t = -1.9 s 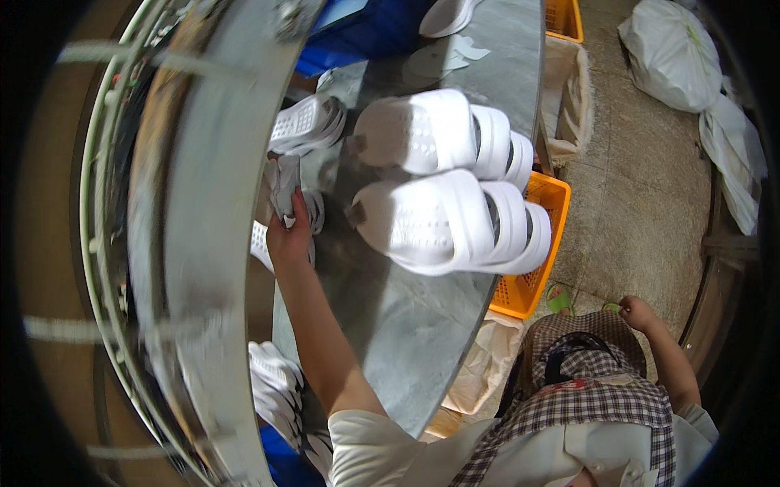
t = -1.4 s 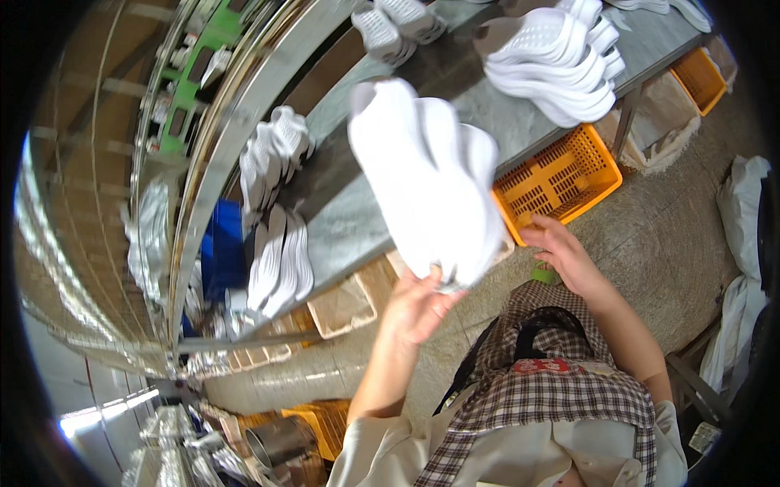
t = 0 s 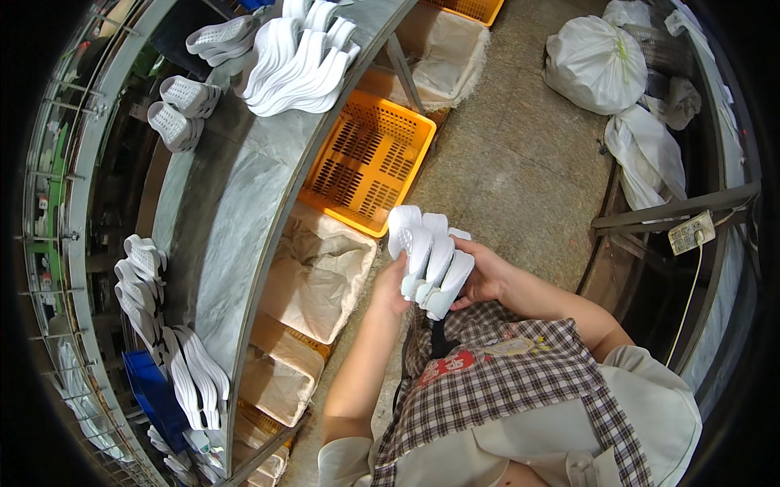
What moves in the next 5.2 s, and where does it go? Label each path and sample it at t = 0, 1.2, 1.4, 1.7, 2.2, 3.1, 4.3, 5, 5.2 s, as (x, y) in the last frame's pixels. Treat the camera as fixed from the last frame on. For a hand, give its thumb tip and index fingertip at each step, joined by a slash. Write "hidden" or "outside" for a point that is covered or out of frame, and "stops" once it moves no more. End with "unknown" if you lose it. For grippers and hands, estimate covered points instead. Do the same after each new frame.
stack of white shoe soles: (428, 259) (417, 248) (418, 248) (415, 244) (398, 215) (389, 231) (438, 180) (293, 259) (274, 282)
left hand: (402, 249)/(419, 245) (385, 234)/(404, 232) (384, 232)/(403, 230) (382, 230)/(400, 228) (370, 222)/(378, 199) (362, 221)/(382, 196) (314, 212)/(344, 179) (287, 245)/(308, 215) (266, 268)/(283, 238)
right hand: (450, 235)/(431, 258) (442, 224)/(424, 247) (442, 223)/(423, 245) (442, 221)/(423, 244) (448, 190)/(433, 179) (474, 197)/(438, 180) (493, 208)/(447, 191) (359, 115)/(352, 100) (330, 6)/(336, 18)

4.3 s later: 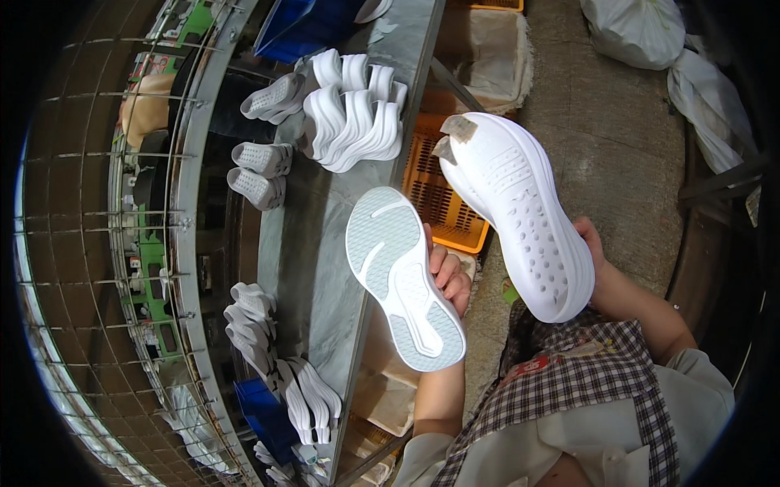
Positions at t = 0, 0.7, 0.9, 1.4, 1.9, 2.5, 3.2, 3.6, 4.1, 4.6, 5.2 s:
stack of white shoe soles: (514, 213) (393, 302) (379, 319) (367, 320) (365, 311) (456, 278) (544, 295) (540, 358) (414, 325) (437, 263) (437, 265)
stack of white shoe soles: (335, 68) (335, 68) (335, 68) (314, 78) (374, 17) (527, 196) (555, 248) (551, 324) (438, 327) (458, 271) (449, 275)
left hand: (408, 263)/(429, 228) (389, 291)/(404, 261) (373, 309)/(385, 280) (366, 315)/(377, 289) (371, 297)/(380, 260) (442, 204)/(448, 173) (503, 268)/(436, 248) (499, 368)/(512, 330) (413, 358)/(401, 346) (453, 289)/(440, 279) (472, 265)/(464, 255)
right hand: (569, 230)/(526, 218) (428, 167)/(418, 150) (364, 59)/(376, 66) (307, 61)/(334, 61) outside (591, 280)/(610, 185) (538, 246)/(526, 242) (524, 325)/(530, 339) (517, 291)/(519, 288) (590, 337)/(592, 339) (563, 328)/(563, 329)

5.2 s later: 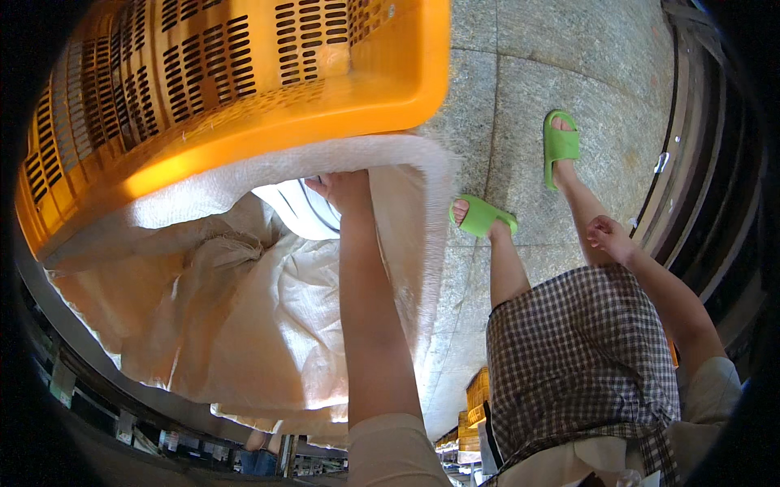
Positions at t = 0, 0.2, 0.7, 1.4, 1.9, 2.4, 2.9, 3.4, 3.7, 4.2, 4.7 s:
stack of white shoe soles: (290, 205) (294, 234) stops
stack of white shoe soles: (327, 209) (343, 229) stops
left hand: (361, 160)/(335, 145) (343, 191)/(314, 175) unknown
right hand: (591, 232)/(589, 231) (590, 239)/(587, 237) (669, 231)/(668, 226) (634, 389)/(637, 362) unknown

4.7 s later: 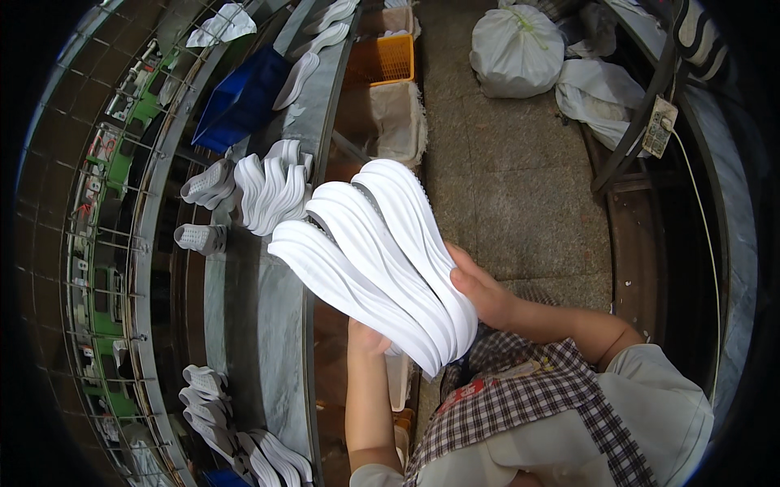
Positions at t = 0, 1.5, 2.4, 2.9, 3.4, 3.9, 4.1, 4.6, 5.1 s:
stack of white shoe soles: (381, 262) (400, 271) (396, 266) (403, 272) (410, 269) (437, 251) (436, 246) (426, 240) (440, 238)
stack of white shoe soles: (256, 191) (256, 191) (256, 191) (256, 191) (256, 191) (256, 191) (265, 189) (260, 187) (225, 190)
left hand: (374, 292)/(384, 267) (371, 266)/(385, 249) (370, 277)/(391, 268) (371, 281)/(390, 267) (407, 268)/(370, 258) (238, 229)/(234, 236) (237, 212)/(246, 225) (228, 204)/(234, 205) (184, 197)/(194, 192)
right hand: (448, 272)/(425, 241) (455, 244)/(441, 239) (461, 268)/(427, 242) (465, 278)/(425, 250) (424, 260)/(418, 239) (456, 207)/(418, 220) (450, 211)/(414, 219) (448, 202)/(408, 202) (472, 197)/(423, 191)

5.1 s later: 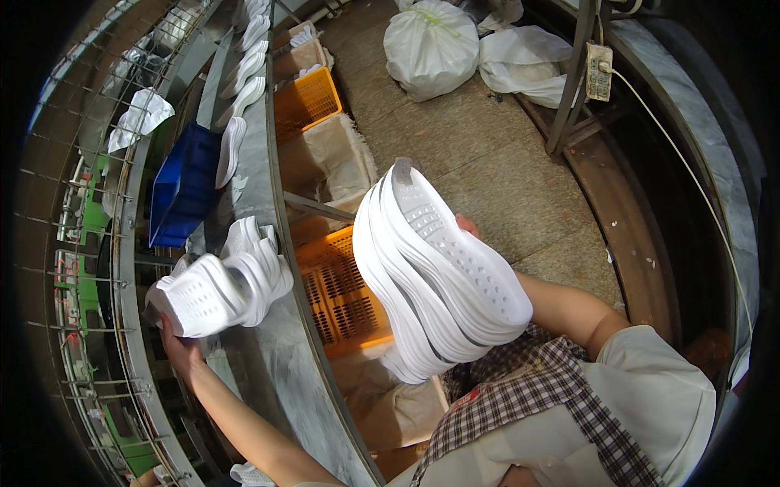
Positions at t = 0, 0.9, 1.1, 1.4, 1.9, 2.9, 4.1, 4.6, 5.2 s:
stack of white shoe soles: (436, 274) (479, 311) (473, 337) (463, 358) (427, 365) (389, 396) (389, 385) (389, 385) hidden
stack of white shoe soles: (197, 296) (403, 392) (402, 399) (419, 396) (418, 389) (418, 389) (418, 389) (418, 389) hidden
left hand: (160, 314)/(168, 305) (380, 383)/(373, 383) (381, 389)/(374, 389) (392, 376)/(385, 385) (403, 402)/(413, 398) (386, 398)/(366, 394) (452, 376)/(437, 363) (239, 333)/(217, 336) (185, 280)/(196, 276)
right hand: (458, 224)/(401, 233) (503, 274)/(484, 286) (504, 302)/(490, 314) (486, 313)/(476, 327) (452, 364)/(445, 373) (437, 366)/(434, 368) (482, 336)/(479, 330) (581, 246)/(581, 244) (505, 308)/(508, 302)

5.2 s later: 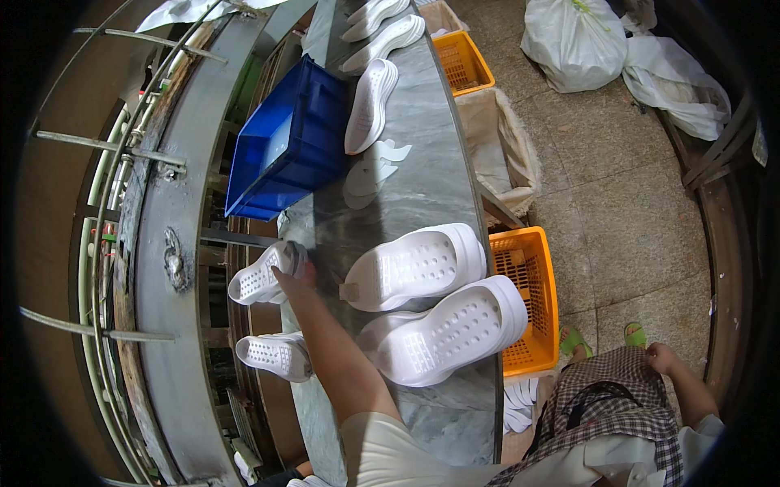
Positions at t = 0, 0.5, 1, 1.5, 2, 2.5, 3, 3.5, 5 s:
stack of white shoe soles: (267, 275) (255, 266) (708, 305) (695, 383) (660, 414) (662, 414) (662, 415) (664, 416) hidden
left hand: (272, 265)/(288, 259) (277, 279)/(286, 269) (664, 405)/(642, 366) (655, 371)/(633, 348) (622, 393)/(626, 374) (630, 398)/(631, 375) (627, 396)/(624, 371) (626, 398)/(613, 376) outside/(633, 443)
right hand: (649, 361)/(650, 353) (648, 326)/(648, 319) (721, 273)/(671, 255) (705, 343)/(672, 365) (677, 371)/(641, 394) (674, 369)/(646, 393) (681, 372)/(651, 397) (678, 382)/(655, 404) unknown

